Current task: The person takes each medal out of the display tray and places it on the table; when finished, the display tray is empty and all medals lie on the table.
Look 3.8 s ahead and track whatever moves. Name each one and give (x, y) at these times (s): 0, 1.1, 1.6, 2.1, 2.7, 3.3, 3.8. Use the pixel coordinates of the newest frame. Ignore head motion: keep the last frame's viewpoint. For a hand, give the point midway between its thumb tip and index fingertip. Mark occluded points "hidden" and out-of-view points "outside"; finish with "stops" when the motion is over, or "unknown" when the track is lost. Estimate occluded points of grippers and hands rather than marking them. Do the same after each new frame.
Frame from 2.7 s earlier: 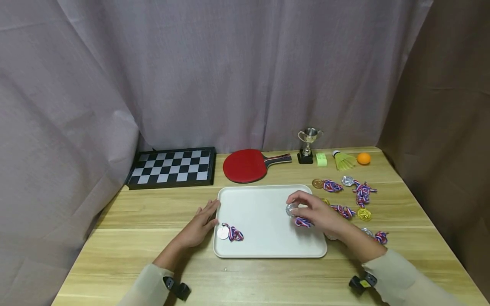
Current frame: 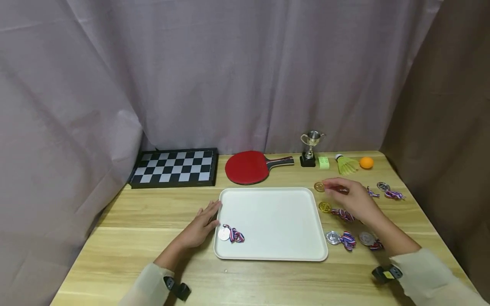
silver medal with striped ribbon: (230, 234) (230, 234) (230, 235) (235, 234) (262, 233) (325, 223) (389, 214)
right hand: (330, 186) (233, 227) (234, 232) (240, 228) (265, 225) (327, 209) (390, 204)

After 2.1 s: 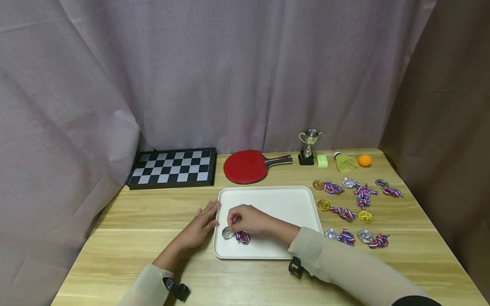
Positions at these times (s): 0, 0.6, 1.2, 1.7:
silver medal with striped ribbon: (234, 234) (261, 232) (324, 221) (388, 211)
right hand: (239, 228) (264, 224) (326, 208) (388, 202)

